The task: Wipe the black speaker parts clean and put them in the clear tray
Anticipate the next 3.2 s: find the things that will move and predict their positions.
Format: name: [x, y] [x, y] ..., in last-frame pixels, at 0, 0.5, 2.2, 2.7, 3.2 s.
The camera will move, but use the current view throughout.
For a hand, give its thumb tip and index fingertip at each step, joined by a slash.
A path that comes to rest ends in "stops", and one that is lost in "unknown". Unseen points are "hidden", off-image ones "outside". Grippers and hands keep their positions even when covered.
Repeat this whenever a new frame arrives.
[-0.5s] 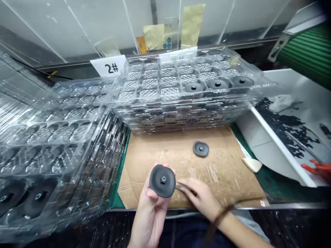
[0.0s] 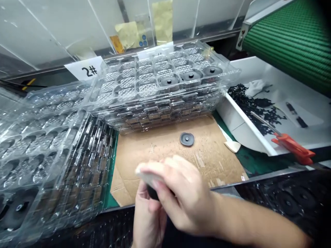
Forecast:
black oval speaker part: hidden hidden [165, 188] [162, 196] [162, 200]
white wiping sponge: [147, 176] [149, 195] [157, 174] [180, 162] [156, 181]
right hand: [159, 196]/[143, 182] [166, 198]/[148, 190] [174, 171]/[157, 170] [183, 174]/[172, 167] [171, 208]/[156, 193]

